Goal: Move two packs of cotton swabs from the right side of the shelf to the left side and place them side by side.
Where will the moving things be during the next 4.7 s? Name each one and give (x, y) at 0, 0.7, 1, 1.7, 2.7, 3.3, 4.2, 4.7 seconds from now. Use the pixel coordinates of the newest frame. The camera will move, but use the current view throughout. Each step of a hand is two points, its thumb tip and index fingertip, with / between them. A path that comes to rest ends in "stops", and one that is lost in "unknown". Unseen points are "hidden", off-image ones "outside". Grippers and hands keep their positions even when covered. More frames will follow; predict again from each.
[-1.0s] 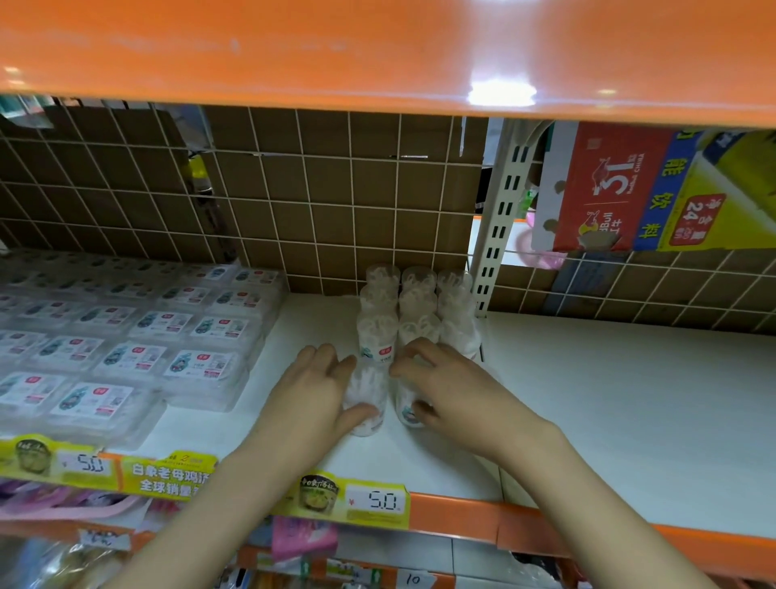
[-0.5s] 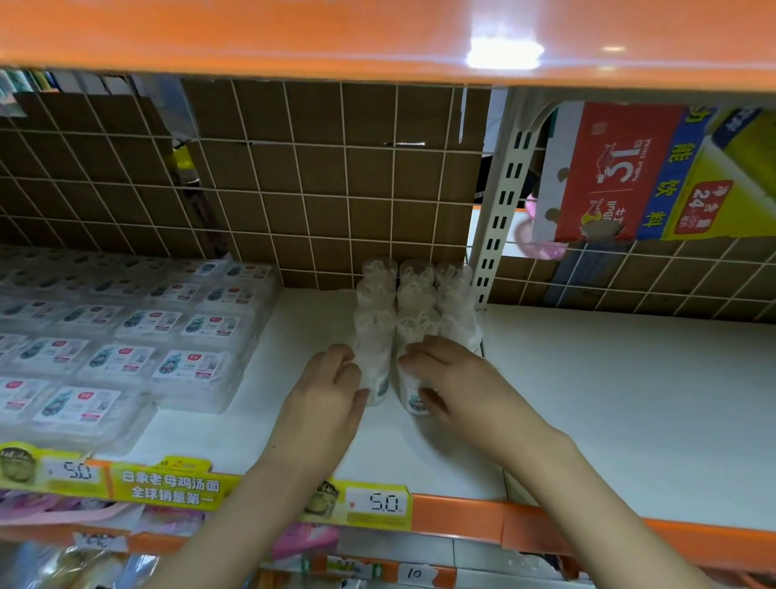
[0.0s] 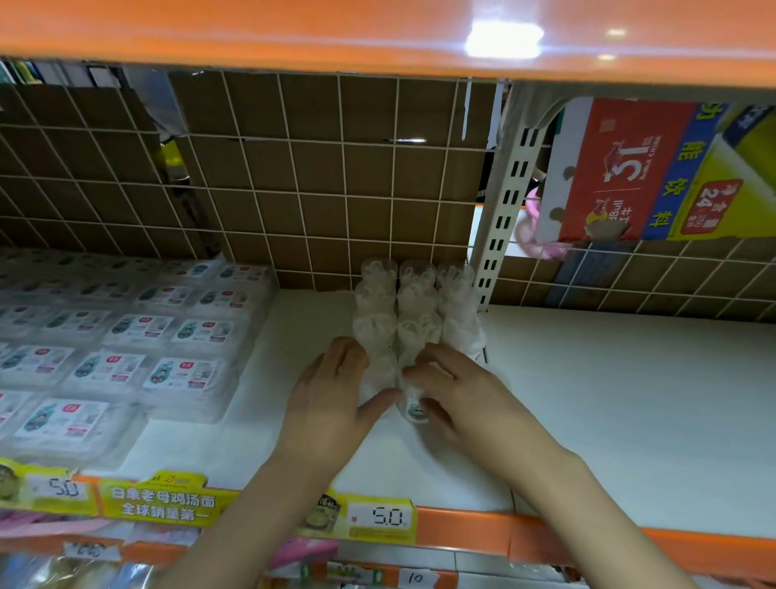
clear round swab container: (412, 393) (408, 387) (417, 381) (424, 381) (420, 385) stops
left hand: (397, 389)/(366, 371) (366, 391)/(381, 355) (362, 395)/(379, 350) (406, 397)/(418, 355) (415, 393)/(420, 363) (385, 437)/(355, 333) (339, 400)/(329, 306) (343, 354)/(365, 292)
right hand: (435, 404)/(416, 397) (436, 398)/(415, 381) (443, 398)/(432, 358) (476, 425)/(463, 375) (477, 407)/(467, 360) (461, 431)/(490, 324) (500, 398)/(490, 311) (476, 349)/(464, 296)

